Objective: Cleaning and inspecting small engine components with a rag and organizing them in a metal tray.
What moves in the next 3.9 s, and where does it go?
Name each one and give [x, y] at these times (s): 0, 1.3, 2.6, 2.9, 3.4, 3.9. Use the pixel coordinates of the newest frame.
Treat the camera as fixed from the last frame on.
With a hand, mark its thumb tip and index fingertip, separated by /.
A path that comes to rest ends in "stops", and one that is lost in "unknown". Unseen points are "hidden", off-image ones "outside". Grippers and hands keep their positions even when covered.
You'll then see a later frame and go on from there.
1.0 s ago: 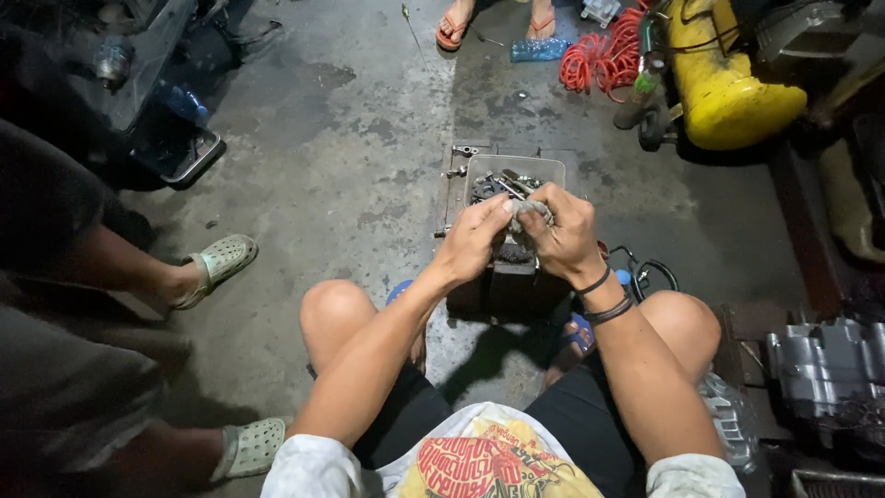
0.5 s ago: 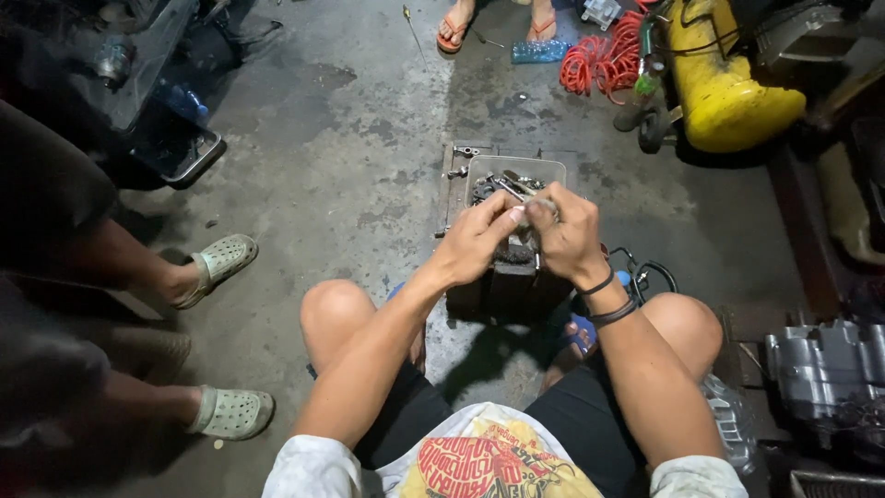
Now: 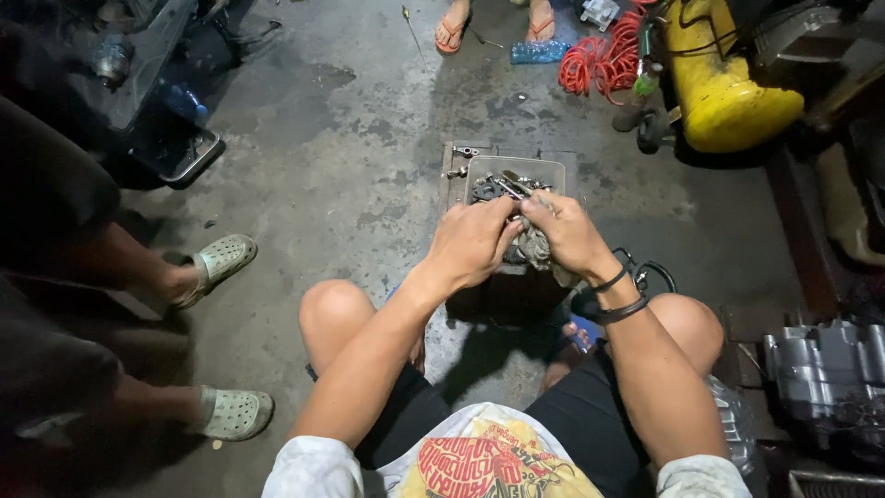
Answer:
left hand: [515, 225]/[514, 214] [510, 209]/[513, 209] [517, 222]/[513, 225] [511, 206]/[502, 242] [514, 212]/[511, 228] [509, 208]/[514, 207]
right hand: [523, 200]/[536, 224] [535, 187]/[542, 223] [538, 200]/[549, 231] [522, 213]/[537, 233] [535, 202]/[544, 231] [524, 218]/[527, 228]

